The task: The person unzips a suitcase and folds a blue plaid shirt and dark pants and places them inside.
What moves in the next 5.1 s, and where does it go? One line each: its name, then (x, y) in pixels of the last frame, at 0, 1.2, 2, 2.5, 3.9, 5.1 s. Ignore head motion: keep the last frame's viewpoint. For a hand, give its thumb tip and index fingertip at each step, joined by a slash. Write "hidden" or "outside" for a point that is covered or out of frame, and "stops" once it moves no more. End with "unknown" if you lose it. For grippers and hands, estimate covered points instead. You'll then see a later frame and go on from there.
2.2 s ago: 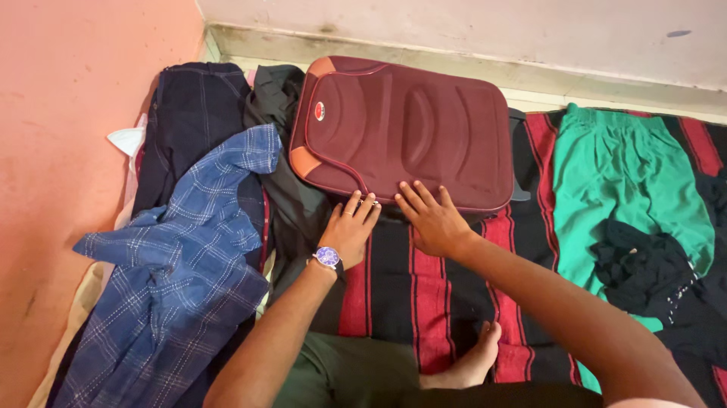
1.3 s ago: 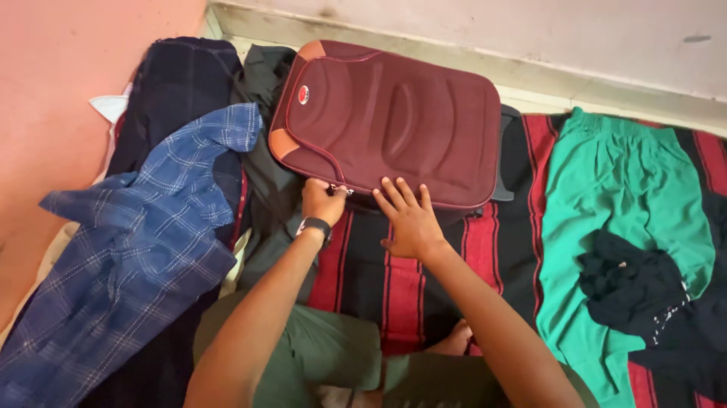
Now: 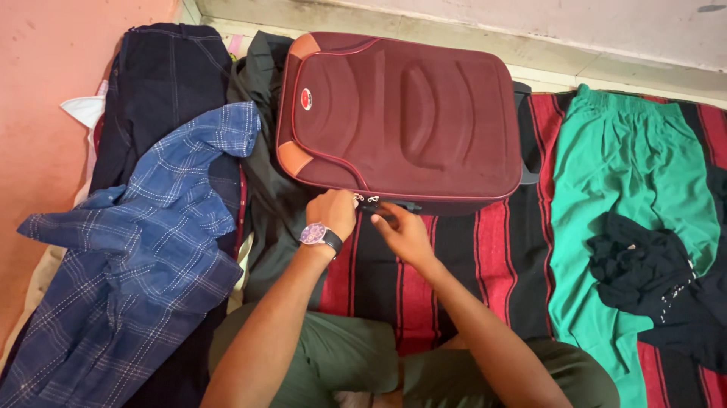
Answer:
maroon suitcase: (399, 120) (409, 127) (414, 132) (410, 134) (411, 139) (410, 131)
left hand: (352, 201)/(348, 205) (366, 198)/(358, 204) (455, 208)/(461, 184) (438, 227)/(440, 201) (459, 240)/(471, 209) (455, 234)/(465, 204)
right hand: (376, 219)/(381, 205) (487, 210)/(490, 218) (528, 200)/(538, 209) (520, 229)/(526, 232) (532, 105)/(539, 108) (461, 198)/(469, 167)

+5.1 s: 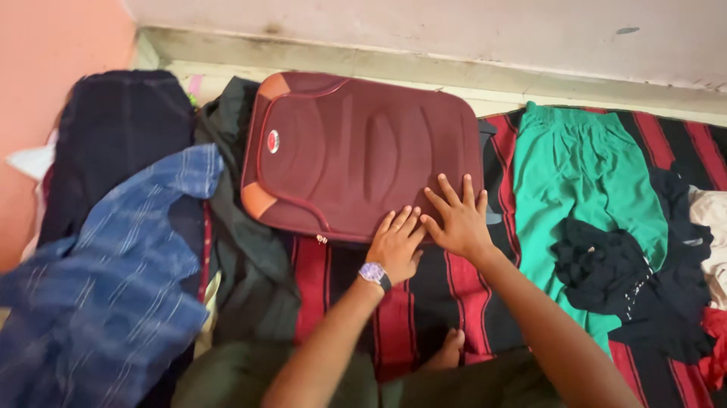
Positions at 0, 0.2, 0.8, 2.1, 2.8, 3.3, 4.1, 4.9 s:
maroon suitcase: (362, 159) (364, 153) (371, 154) (370, 156) (375, 151) (378, 139) (380, 156) (375, 162)
left hand: (419, 255)/(425, 225) (374, 273)/(389, 256) (332, 228)/(324, 235) (234, 189)/(233, 200) (246, 185)/(253, 184) (246, 166)/(247, 166) (267, 65)/(266, 66) (299, 60)/(286, 40)
right hand: (422, 219)/(428, 187) (409, 254)/(423, 205) (412, 238)/(425, 209) (424, 220)/(433, 201) (379, 247)/(395, 213) (373, 219)/(380, 218) (378, 252)/(377, 246) (375, 254)/(374, 251)

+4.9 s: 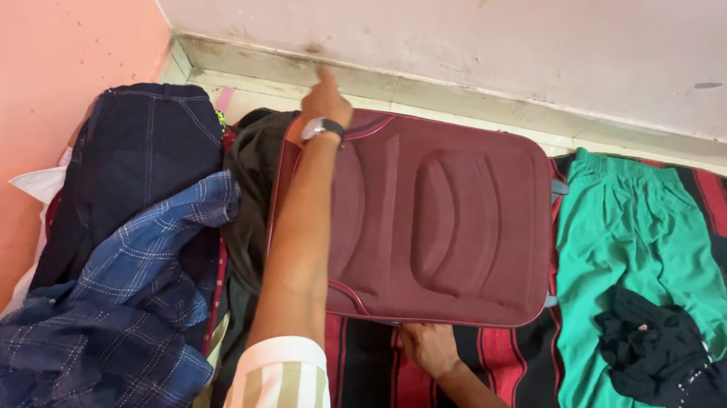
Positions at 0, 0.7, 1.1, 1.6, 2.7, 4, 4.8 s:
maroon suitcase: (411, 218) (414, 216) (422, 241) (416, 230) (413, 215) stops
blue plaid shirt: (119, 312) (119, 312) (119, 312) (119, 312) (119, 312) (101, 309) (434, 244)
left hand: (336, 97)/(323, 74) (401, 314)/(390, 241) (386, 310)/(408, 280) (417, 61)/outside (358, 273)/(358, 268) (167, 286)/(168, 288) (624, 206)/(528, 105)
right hand: (403, 329)/(403, 326) (402, 315)/(402, 312) (406, 329)/(409, 320) (402, 330)/(407, 325) (426, 290)/(443, 279) (410, 407)/(406, 360) (468, 306)/(439, 299)

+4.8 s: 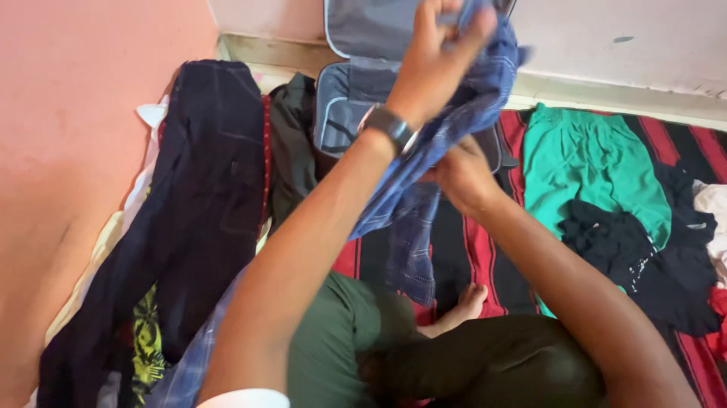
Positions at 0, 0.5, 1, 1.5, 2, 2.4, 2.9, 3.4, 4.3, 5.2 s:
blue plaid shirt: (423, 164) (469, 184) (426, 225) (465, 207) (426, 187) (442, 223) (429, 231) (445, 163) (416, 221) (365, 251)
left hand: (484, 37)/(454, 13) (339, 197)/(341, 194) (386, 247)/(380, 224) (387, 200)/(385, 202) (326, 132)/(333, 141) (423, 213)/(419, 146) (436, 183)/(442, 170) (370, 69)/(365, 67) (331, 198)/(321, 179) (243, 199)/(239, 199)
right hand: (433, 138)/(418, 139) (614, 160)/(606, 157) (544, 188)/(519, 188) (641, 196)/(603, 184) (625, 189)/(574, 180) (502, 198)/(488, 168) (493, 237)/(484, 217) (577, 159)/(565, 149) (536, 214)/(542, 216) (454, 317)/(446, 307)

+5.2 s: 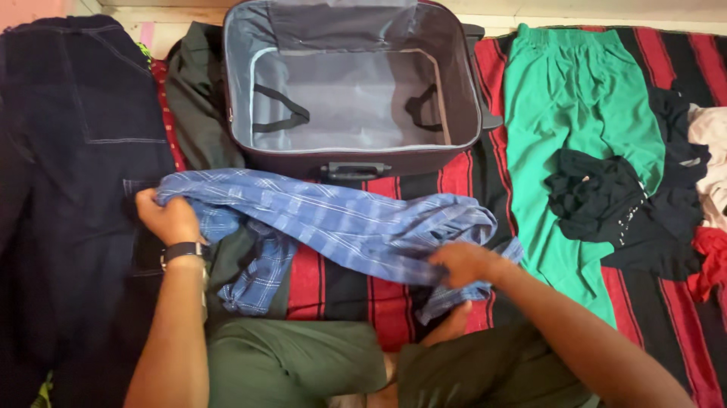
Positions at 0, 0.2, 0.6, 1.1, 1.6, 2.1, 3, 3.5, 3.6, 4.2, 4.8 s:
blue plaid shirt: (341, 224) (340, 222) (345, 219) (350, 207) (355, 160) (358, 180) (382, 246) (356, 146) (373, 167) (392, 239) (391, 244)
left hand: (172, 189)/(167, 190) (166, 192)/(157, 192) (162, 197)/(151, 193) (157, 187)/(147, 185) (36, 96)/(19, 87) (64, 156)/(48, 166) (195, 287)/(187, 268) (11, 178)/(1, 179) (55, 254)/(38, 244) (194, 327)/(208, 297) (194, 379)/(213, 362)
right hand: (447, 282)/(438, 271) (462, 253)/(458, 241) (471, 218)/(468, 209) (516, 185)/(517, 177) (662, 155)/(664, 148) (685, 172)/(681, 158) (584, 287)/(578, 266) (634, 208)/(640, 205) (655, 212)/(660, 209) (589, 281)/(583, 272) (580, 296)/(572, 290)

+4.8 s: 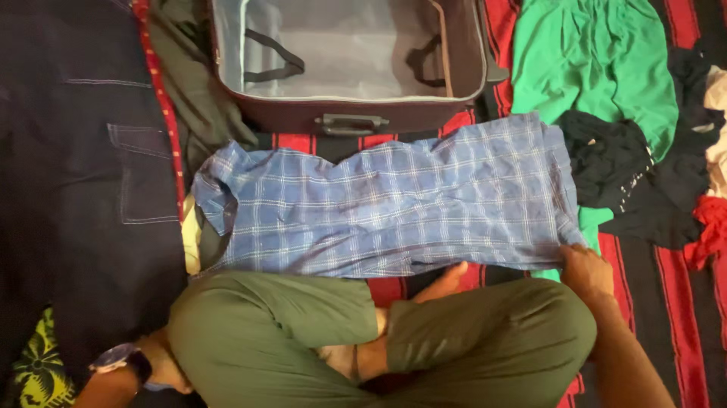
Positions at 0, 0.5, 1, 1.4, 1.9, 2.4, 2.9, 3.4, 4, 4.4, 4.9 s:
blue plaid shirt: (384, 209) (390, 206) (375, 199) (370, 198) (379, 206) (377, 206) (373, 204) (374, 202) (374, 203) (377, 197) (381, 210)
left hand: (184, 339)/(203, 322) (265, 162)/(265, 148) (210, 173)/(208, 159) (224, 177)/(228, 152) (241, 194)/(240, 188) (228, 170)/(222, 165) (266, 185)/(264, 169) (241, 164)/(245, 153) (234, 147)/(232, 143) (227, 163)/(225, 155) (241, 198)/(244, 187)
right hand: (569, 262)/(562, 256) (518, 171)/(511, 163) (494, 138)/(494, 136) (521, 124)/(521, 126) (521, 147)/(521, 141) (530, 137)/(525, 119) (505, 140)/(503, 139) (503, 142)/(493, 128) (499, 151)/(499, 142) (529, 128)/(530, 124) (529, 161)/(524, 156)

